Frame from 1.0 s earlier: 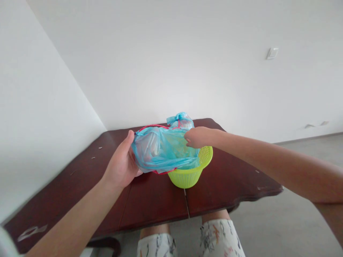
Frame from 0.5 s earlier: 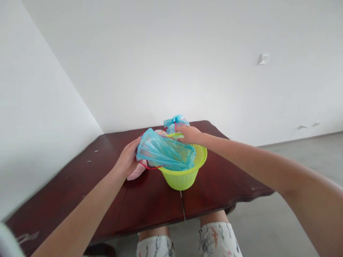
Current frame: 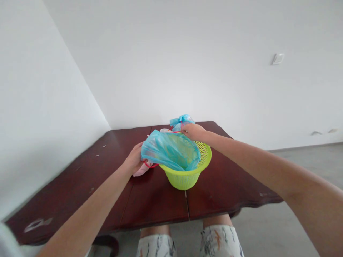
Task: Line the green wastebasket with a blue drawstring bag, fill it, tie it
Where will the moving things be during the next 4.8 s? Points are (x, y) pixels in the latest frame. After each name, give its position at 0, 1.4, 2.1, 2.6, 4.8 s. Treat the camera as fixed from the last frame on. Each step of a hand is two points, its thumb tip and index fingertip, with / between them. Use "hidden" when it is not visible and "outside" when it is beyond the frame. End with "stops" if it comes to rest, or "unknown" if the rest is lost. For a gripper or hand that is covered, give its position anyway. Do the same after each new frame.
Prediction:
blue drawstring bag: (171, 151) (181, 149) (182, 151) (184, 153) (182, 154)
left hand: (154, 148)/(150, 150) (166, 147)/(164, 147) (169, 174)/(169, 159) (165, 174)/(165, 176) (170, 108)/(168, 106)
right hand: (180, 132)/(182, 136) (198, 143)/(200, 141) (212, 156)/(211, 156) (207, 174)/(201, 175) (208, 147)/(207, 153)

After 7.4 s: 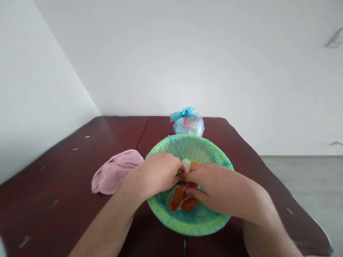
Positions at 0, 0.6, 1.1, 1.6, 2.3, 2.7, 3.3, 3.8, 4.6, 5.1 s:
blue drawstring bag: (189, 213) (189, 213) (189, 213) (189, 213) (167, 188) (164, 183) (163, 181) (155, 176) (175, 163) (177, 165)
crumpled orange and white wrapper: (183, 191) (176, 180) (157, 187) (157, 187) (157, 187) (157, 187) (157, 187) (155, 174) (159, 168) (158, 166)
left hand: (180, 175)/(182, 180) (171, 141)/(173, 129) (154, 153)/(151, 155) (171, 132)/(171, 144) (170, 130)/(169, 132) (168, 125)/(165, 127) (145, 136)/(141, 140) (140, 109)/(142, 112) (137, 123)/(139, 113) (132, 109)/(132, 99)
right hand: (190, 186)/(188, 191) (174, 197)/(181, 208) (177, 158)/(174, 159) (184, 144)/(185, 144) (189, 139)/(188, 139) (189, 140)/(188, 139) (199, 128)/(201, 129) (207, 145)/(206, 146) unknown

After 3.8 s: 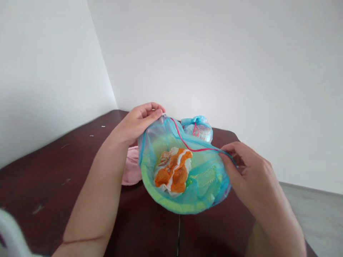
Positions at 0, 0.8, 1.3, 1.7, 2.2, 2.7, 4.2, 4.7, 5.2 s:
blue drawstring bag: (183, 170) (204, 162) (214, 162) (215, 159) (217, 156) (198, 141) (197, 159) (208, 171) hidden
crumpled orange and white wrapper: (173, 171) (175, 166) (182, 163) (181, 162) (181, 161) (175, 169) hidden hidden (194, 176)
left hand: (165, 111)/(163, 113) (160, 122)/(161, 114) (160, 110)/(160, 101) (164, 119)/(170, 119) (166, 106)/(167, 113) (120, 73)/(149, 98) (222, 207)/(214, 201) (195, 227)/(217, 183) (132, 88)/(162, 79)

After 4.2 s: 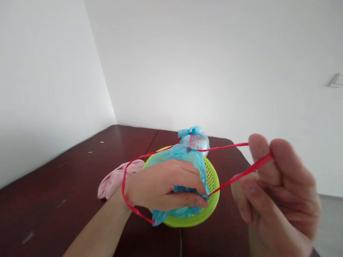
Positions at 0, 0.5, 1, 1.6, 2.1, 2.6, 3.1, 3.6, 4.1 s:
blue drawstring bag: (185, 171) (192, 182) (184, 174) (181, 174) (176, 172) (181, 171) (186, 185) (194, 216) (193, 201)
crumpled orange and white wrapper: hidden hidden (175, 186) (174, 187) (169, 181) (172, 180) hidden hidden hidden
left hand: (210, 216)/(205, 212) (184, 237)/(207, 193) (128, 118)/(154, 104) (148, 119)/(156, 105) (125, 107)/(133, 102) (146, 122)/(137, 102) (155, 136)/(168, 117) (216, 202)/(226, 180) (201, 156)/(196, 185)
right hand: (248, 185)/(287, 151) (278, 147)/(300, 133) (302, 143)/(259, 134) (273, 147)/(246, 133) (266, 146)/(279, 130) (278, 147)/(305, 131) (253, 153)/(295, 129) (194, 205)/(178, 171) (207, 176)/(206, 157)

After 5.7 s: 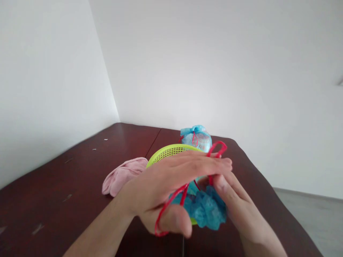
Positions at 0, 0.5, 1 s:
blue drawstring bag: (199, 203) (186, 164) (197, 179)
right hand: (210, 178)/(195, 166) (233, 141)/(222, 156) (231, 140)/(225, 163)

